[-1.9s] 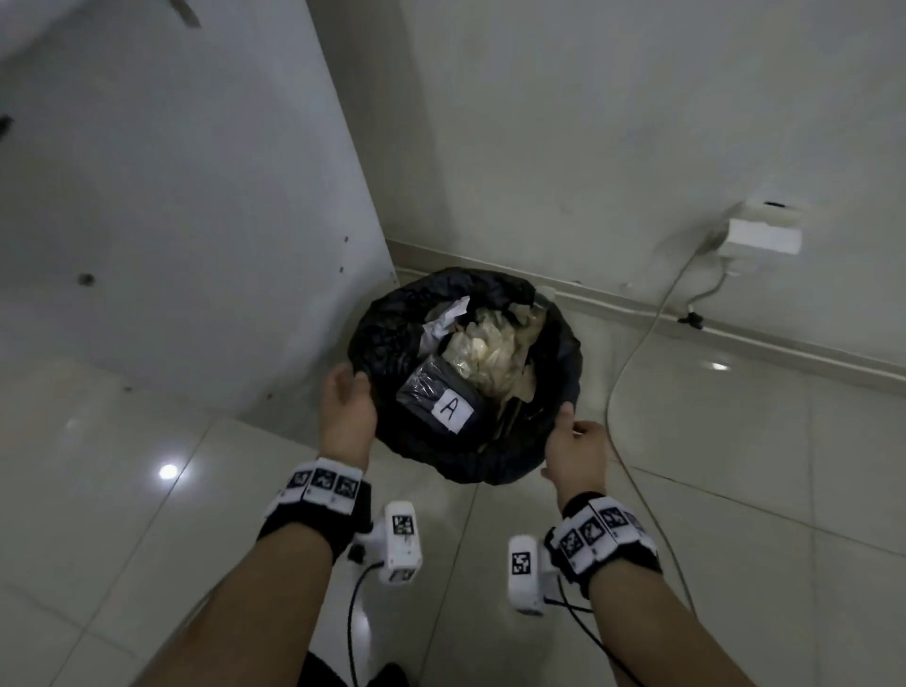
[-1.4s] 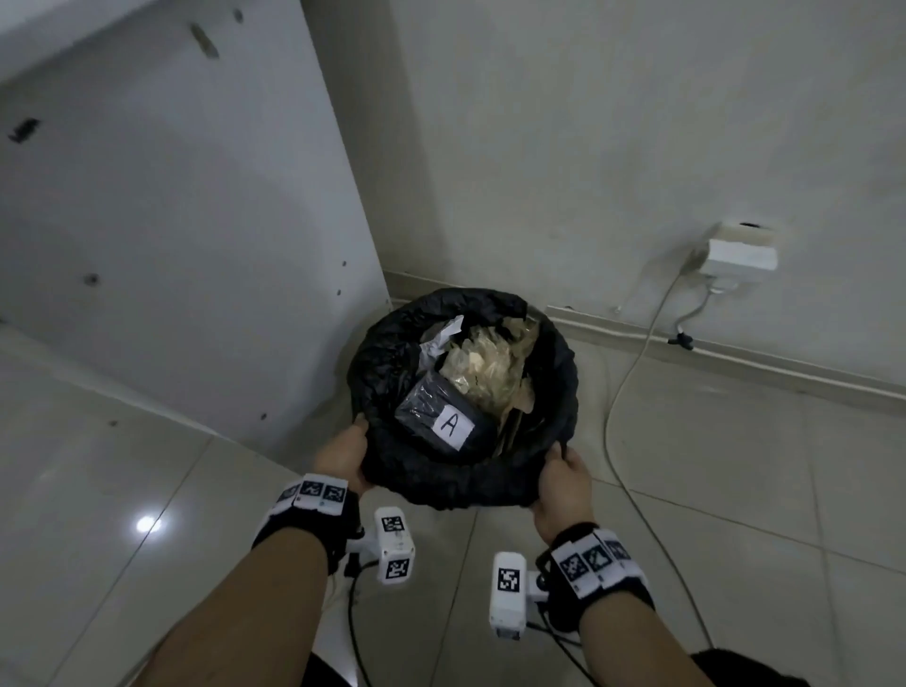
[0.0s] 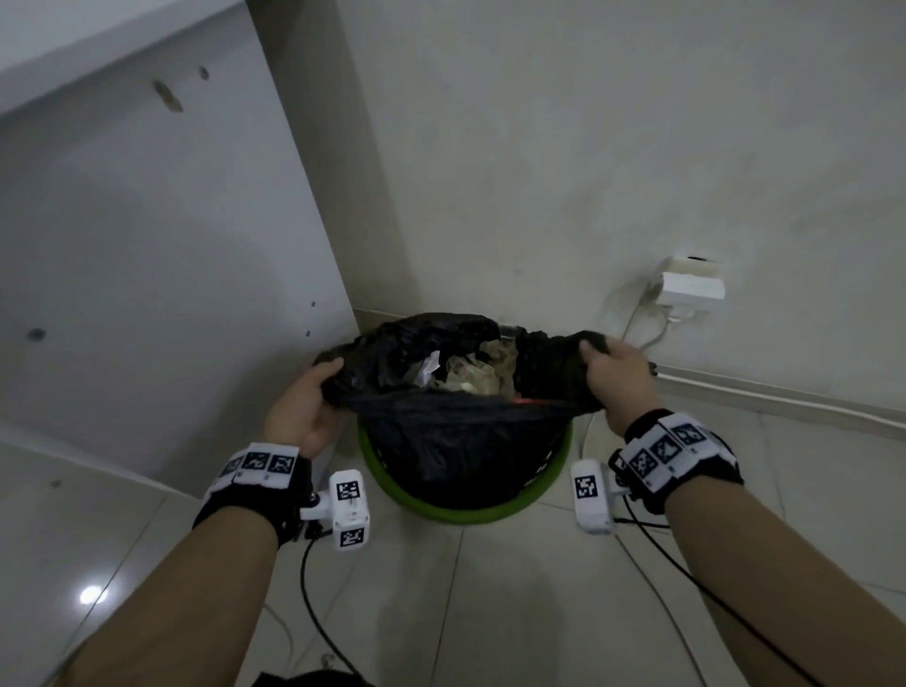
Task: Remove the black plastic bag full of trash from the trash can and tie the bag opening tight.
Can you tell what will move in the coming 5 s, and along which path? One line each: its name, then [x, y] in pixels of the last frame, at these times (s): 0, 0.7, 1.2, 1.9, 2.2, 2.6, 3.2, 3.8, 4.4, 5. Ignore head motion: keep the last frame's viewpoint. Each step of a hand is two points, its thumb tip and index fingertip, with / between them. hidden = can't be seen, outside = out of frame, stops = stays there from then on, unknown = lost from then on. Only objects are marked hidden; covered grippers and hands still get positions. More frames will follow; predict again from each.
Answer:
black trash bag with red drawstring: [462, 404] [494, 433] [496, 426] [479, 418] [478, 404] [485, 393] [499, 392] [564, 436] [423, 439] [489, 391]
left hand: [342, 361]/[359, 357] [369, 379]/[370, 401] [373, 361]/[397, 380] [388, 335]/[377, 357] [354, 221]/[349, 221] [305, 157]/[304, 212] [349, 103]/[383, 189] [638, 312]/[635, 331] outside/[272, 45] [451, 257]/[438, 270]
right hand: [582, 347]/[571, 355] [563, 418]/[624, 407] [643, 434]/[627, 423] [633, 356]/[621, 358] [655, 335]/[632, 327] [743, 308]/[756, 339] [886, 56]/[874, 93] outside [389, 347]/[415, 373] [585, 245]/[586, 199]

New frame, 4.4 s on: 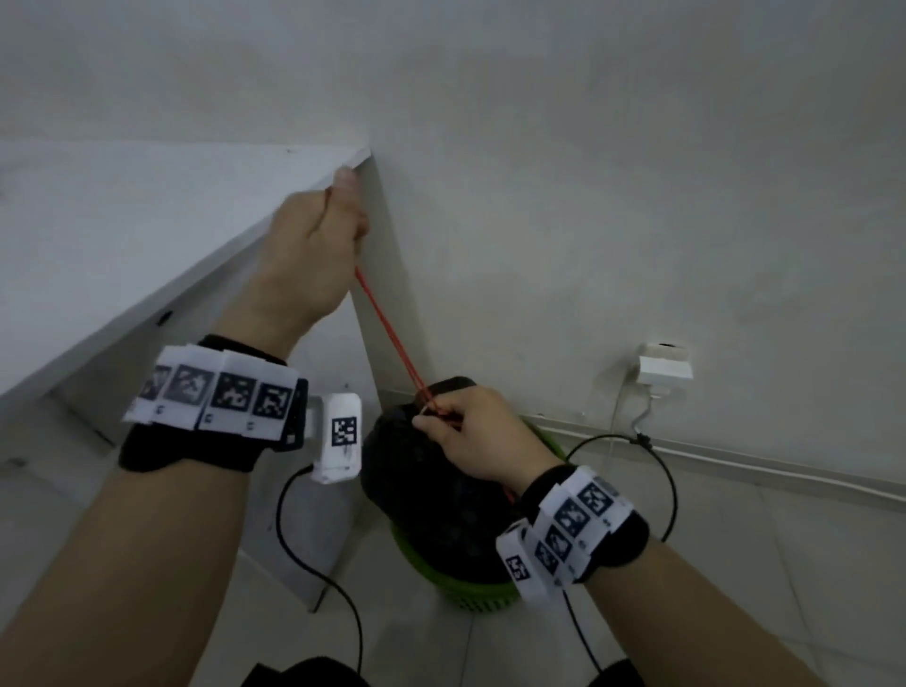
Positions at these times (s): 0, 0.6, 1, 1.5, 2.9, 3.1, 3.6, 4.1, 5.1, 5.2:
black trash bag with red drawstring: [439, 489] [491, 454] [493, 454] [499, 481] [492, 450] [499, 457] [488, 449] [490, 474] [487, 461] [489, 459]
left hand: [344, 161]/[359, 248] [459, 353]/[450, 362] [509, 473]/[441, 375] [472, 466]/[473, 453] [418, 297]/[453, 304] [461, 332]/[467, 332] [455, 237]/[480, 240] [504, 337]/[469, 268] [472, 276]/[452, 324] [461, 303]/[433, 355]
right hand: [415, 418]/[433, 438] [546, 348]/[552, 314] [514, 378]/[513, 383] [505, 469]/[545, 404] [539, 369]/[556, 391] [565, 363]/[612, 387] [570, 292]/[545, 281] [506, 327]/[507, 326] [565, 299]/[554, 289] [590, 303]/[579, 291]

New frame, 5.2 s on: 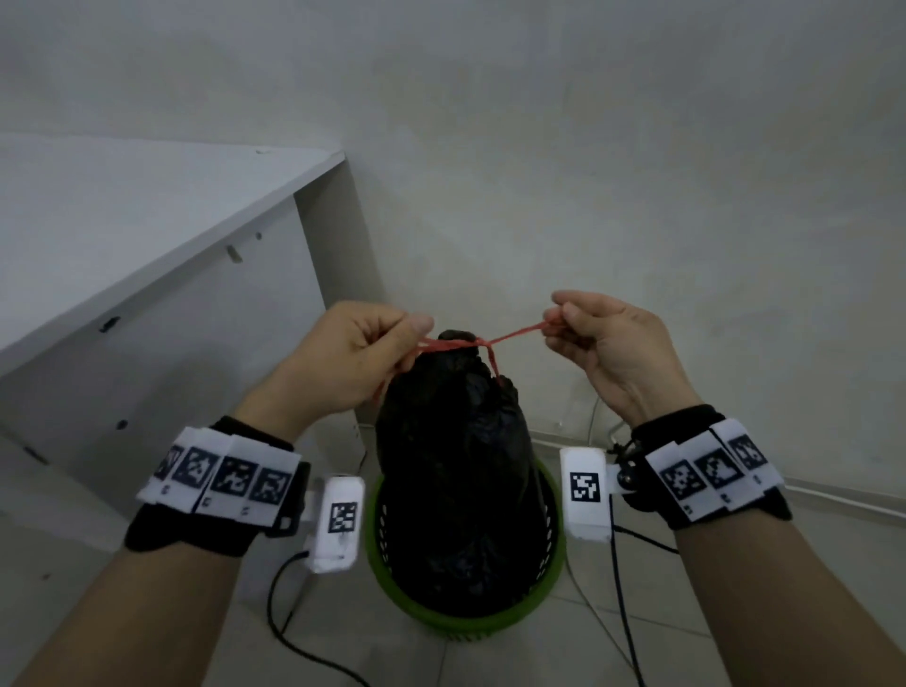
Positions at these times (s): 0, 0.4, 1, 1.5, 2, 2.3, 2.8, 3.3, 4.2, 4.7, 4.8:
black trash bag with red drawstring: [459, 475] [476, 479] [472, 485] [467, 492] [463, 521] [454, 530] [452, 536] [457, 552] [454, 551] [454, 559] [452, 560]
left hand: [429, 311]/[399, 365] [367, 376]/[356, 405] [440, 413]/[437, 425] [444, 374]/[422, 427] [442, 466]/[459, 461] [459, 461]/[452, 441] [449, 480]/[435, 437] [437, 515]/[444, 497] [451, 514]/[442, 536] [435, 539]/[437, 533] [436, 536]/[438, 501]
right hand: [564, 312]/[552, 301] [607, 356]/[591, 352] [500, 400]/[498, 393] [488, 414]/[488, 401] [465, 462]/[469, 408] [477, 482]/[460, 456] [477, 496]/[462, 464] [452, 516]/[473, 506] [473, 535]/[469, 518] [452, 539]/[466, 530] [458, 526]/[464, 521]

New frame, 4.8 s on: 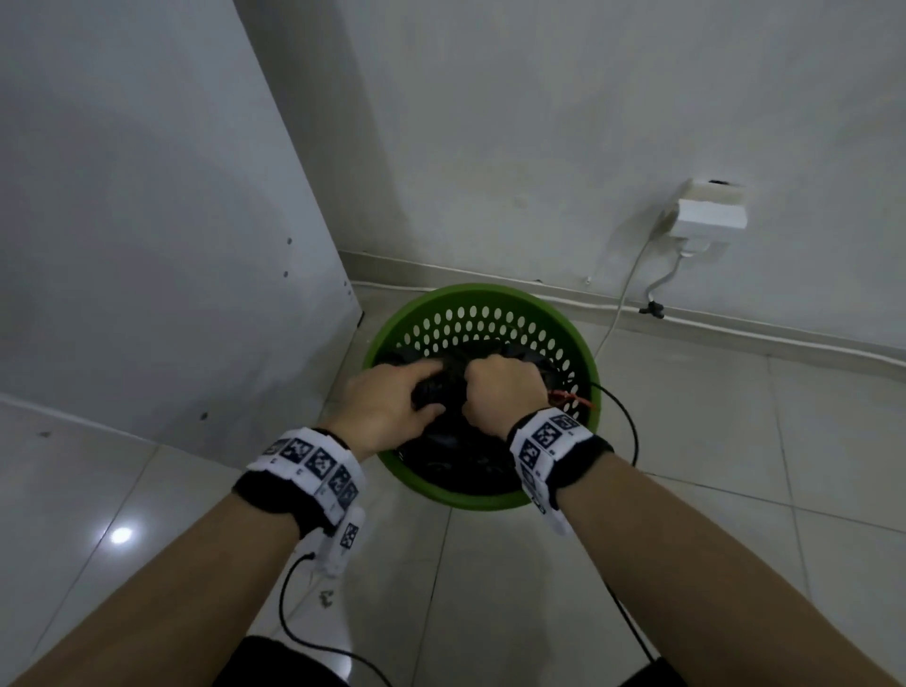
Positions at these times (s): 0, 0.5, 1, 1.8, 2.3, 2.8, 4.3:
black trash bag with red drawstring: [462, 429] [446, 420] [480, 427] [470, 432] [474, 437] [471, 434] [470, 423]
left hand: [442, 404]/[444, 366] [457, 331]/[433, 364] [490, 357]/[484, 391] [465, 366]/[465, 343] [445, 388]/[459, 397] [455, 361]/[455, 387] [457, 365]/[447, 348]
right hand: [467, 393]/[475, 388] [462, 382]/[467, 392] [513, 394]/[510, 377] [465, 357]/[453, 357] [475, 396]/[465, 411] [488, 376]/[474, 382] [495, 335]/[489, 321]

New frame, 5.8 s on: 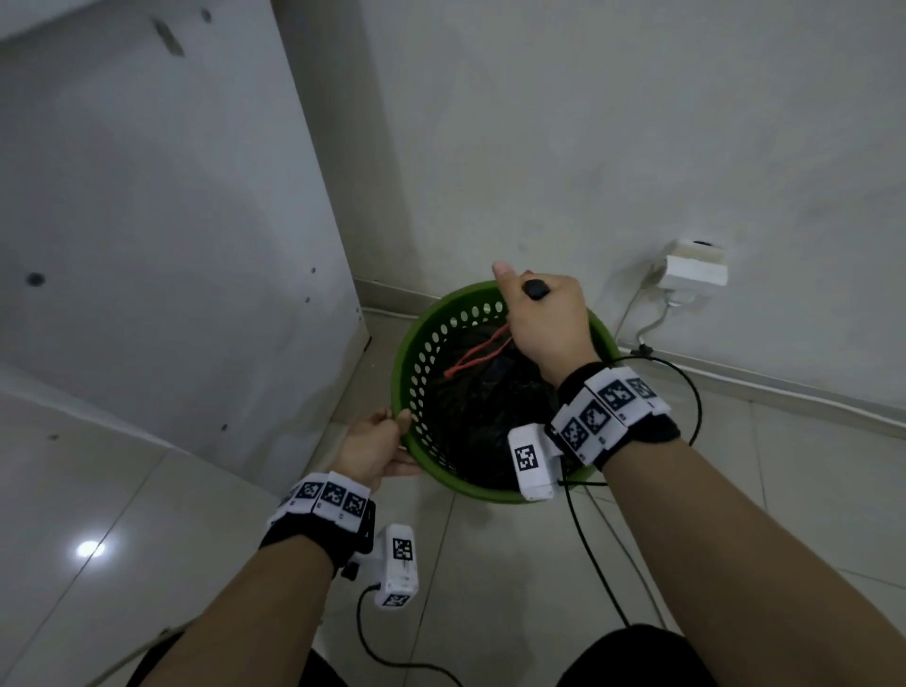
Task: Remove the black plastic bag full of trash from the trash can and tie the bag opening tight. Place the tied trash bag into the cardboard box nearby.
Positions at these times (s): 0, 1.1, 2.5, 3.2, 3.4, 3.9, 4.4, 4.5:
black trash bag with red drawstring: [488, 399] [501, 362] hidden hidden hidden hidden outside outside
left hand: [412, 414]/[416, 419] [377, 427]/[379, 441] unknown
right hand: [501, 264]/[529, 310] [594, 33]/[620, 125] unknown

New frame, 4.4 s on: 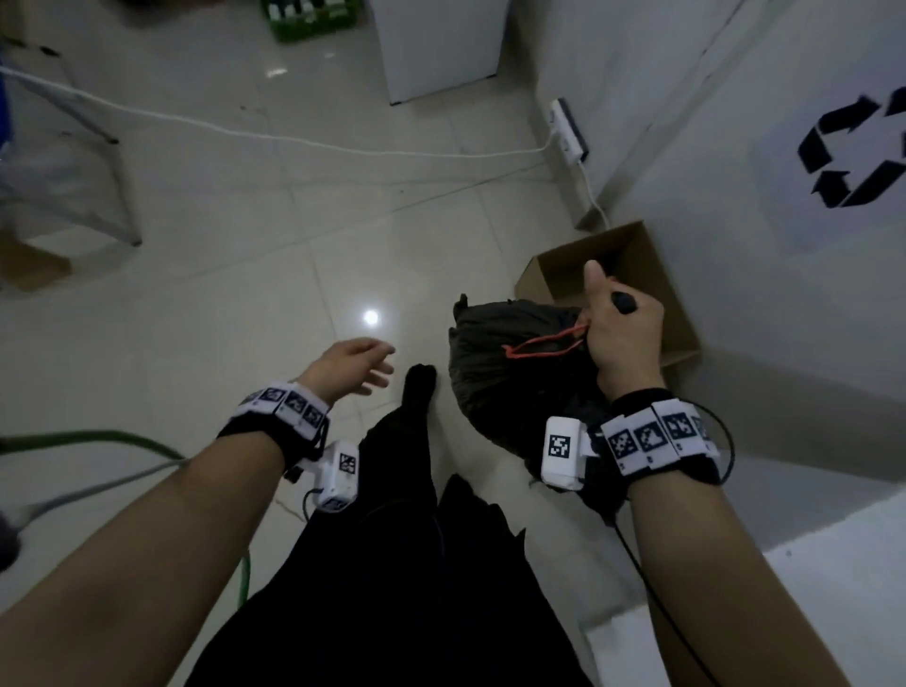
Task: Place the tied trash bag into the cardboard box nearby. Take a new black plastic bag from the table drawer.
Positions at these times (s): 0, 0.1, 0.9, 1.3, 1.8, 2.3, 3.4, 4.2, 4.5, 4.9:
black trash bag with red drawstring: [527, 385] [557, 327] [594, 287] [582, 304] [597, 284] [664, 268] hidden hidden hidden hidden
left hand: [387, 346]/[395, 355] [437, 291]/[442, 303] [570, 275]/[571, 239] [572, 273]/[573, 237] [556, 277]/[553, 249] [472, 346]/[462, 344] outside outside outside outside
right hand: [592, 267]/[598, 316] [639, 226]/[630, 275] [629, 271]/[626, 267] [596, 300]/[607, 294] [634, 278]/[642, 281] [596, 344]/[586, 349] outside outside outside outside

